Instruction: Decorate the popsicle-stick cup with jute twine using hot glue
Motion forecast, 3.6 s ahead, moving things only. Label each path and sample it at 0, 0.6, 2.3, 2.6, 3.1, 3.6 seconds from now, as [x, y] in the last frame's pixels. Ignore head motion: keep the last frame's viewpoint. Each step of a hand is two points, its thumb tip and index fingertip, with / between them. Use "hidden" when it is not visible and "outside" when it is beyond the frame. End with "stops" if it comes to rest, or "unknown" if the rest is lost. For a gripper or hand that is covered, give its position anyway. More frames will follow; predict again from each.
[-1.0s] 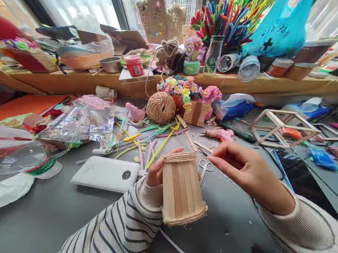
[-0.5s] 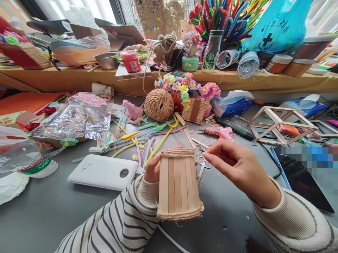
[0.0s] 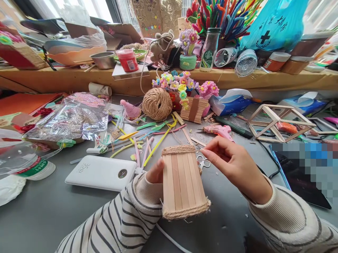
popsicle-stick cup: [183, 182] [181, 178] hidden [184, 175] [184, 189] [184, 190]
strand of jute twine: [178, 150] [179, 146] hidden [179, 152] [180, 157] [179, 158]
right hand: [202, 151]/[205, 157] [202, 152]/[206, 157] [207, 150]/[206, 149] [204, 154]/[204, 155] [203, 161]/[204, 165] [199, 160]/[204, 168]

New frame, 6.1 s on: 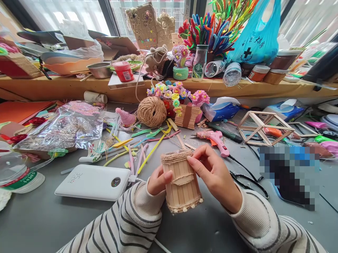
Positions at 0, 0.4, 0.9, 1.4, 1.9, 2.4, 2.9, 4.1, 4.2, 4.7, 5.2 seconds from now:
popsicle-stick cup: [181, 181] [180, 184] [181, 184] [181, 183] [181, 184] [183, 186] [184, 185] [190, 188] [190, 188] [189, 189] [184, 188]
right hand: [189, 158]/[195, 164] [188, 159]/[196, 166] [189, 159]/[197, 167] [188, 159]/[194, 164] [192, 156]/[195, 163] [187, 164]/[187, 152] [189, 158]/[188, 157] [195, 151]/[193, 154] [194, 151]/[193, 154] stops

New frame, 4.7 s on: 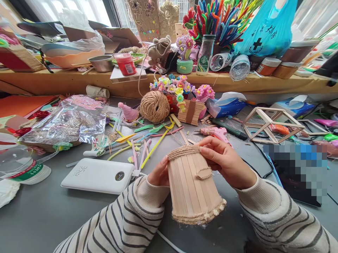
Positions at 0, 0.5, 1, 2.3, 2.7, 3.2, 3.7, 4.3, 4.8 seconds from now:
popsicle-stick cup: [193, 185] [188, 184] [187, 191] [184, 180] [183, 178] [180, 182] [182, 186] [179, 180] [180, 175]
strand of jute twine: [184, 151] [182, 150] [182, 160] [178, 154] [182, 154] [189, 153] [190, 155] [186, 150] [177, 148]
left hand: [166, 156]/[186, 154] [167, 157]/[188, 158] [170, 156]/[189, 160] [169, 152]/[186, 154] [174, 149]/[190, 155] [172, 148]/[192, 157] [175, 151]/[194, 162] [173, 151]/[186, 156] [167, 149]/[181, 148]
right hand: [198, 149]/[196, 151] [198, 149]/[197, 150] [193, 158]/[192, 157] [203, 153]/[206, 158] [197, 165]/[196, 157] [206, 147]/[203, 148] [200, 150]/[196, 139] [197, 156]/[198, 129] [191, 209]/[182, 141]

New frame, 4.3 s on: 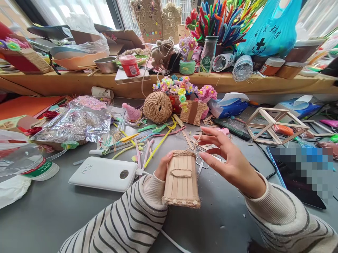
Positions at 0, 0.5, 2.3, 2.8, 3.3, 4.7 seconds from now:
popsicle-stick cup: [182, 179] [183, 174] hidden [184, 166] [182, 166] [186, 166]
pink hot glue gun: [220, 131] [220, 131] [220, 131] [219, 133] [221, 128] [208, 136]
strand of jute twine: [189, 150] [180, 147] hidden [161, 152] [160, 151] [172, 165]
left hand: [176, 151]/[188, 156] [170, 148]/[184, 148] unknown
right hand: [200, 155]/[201, 129] [194, 207]/[185, 141] [184, 238]/[166, 199] [218, 140]/[229, 141] [225, 130]/[226, 133] [203, 148]/[216, 136]

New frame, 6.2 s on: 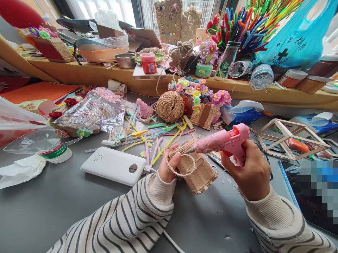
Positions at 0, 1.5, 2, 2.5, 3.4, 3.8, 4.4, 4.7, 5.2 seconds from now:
pink hot glue gun: [227, 141] [228, 141] [231, 140] [232, 138] [235, 135] [236, 135] [236, 134] stops
right hand: [222, 150]/[233, 141] [224, 150]/[236, 141] [226, 149]/[238, 141] [229, 148]/[238, 138] [231, 145]/[242, 137] [232, 144]/[243, 136] [233, 143]/[244, 133] stops

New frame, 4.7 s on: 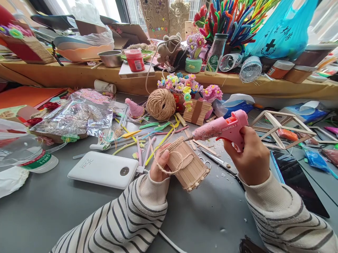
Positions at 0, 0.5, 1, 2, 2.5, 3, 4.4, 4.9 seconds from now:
popsicle-stick cup: [186, 164] [186, 164] [186, 164] [185, 165] [185, 165] [189, 172] [192, 182] [192, 184]
pink hot glue gun: [225, 128] [225, 127] [225, 128] [222, 131] [226, 137] stops
strand of jute twine: [170, 160] [168, 160] [168, 160] [166, 160] [167, 160] [176, 156] [200, 144] [198, 141]
left hand: [165, 149]/[172, 143] [165, 149]/[171, 143] [167, 148]/[172, 144] [167, 148]/[175, 143] [169, 148]/[176, 143] [175, 155]/[180, 149] [174, 154]/[187, 152] [172, 156]/[185, 151]
right hand: [225, 137]/[232, 129] [224, 137]/[232, 129] [224, 137]/[232, 129] [220, 138]/[231, 137] [218, 141]/[222, 137] [191, 159]/[189, 162] [216, 135]/[223, 145] [213, 137]/[221, 147]

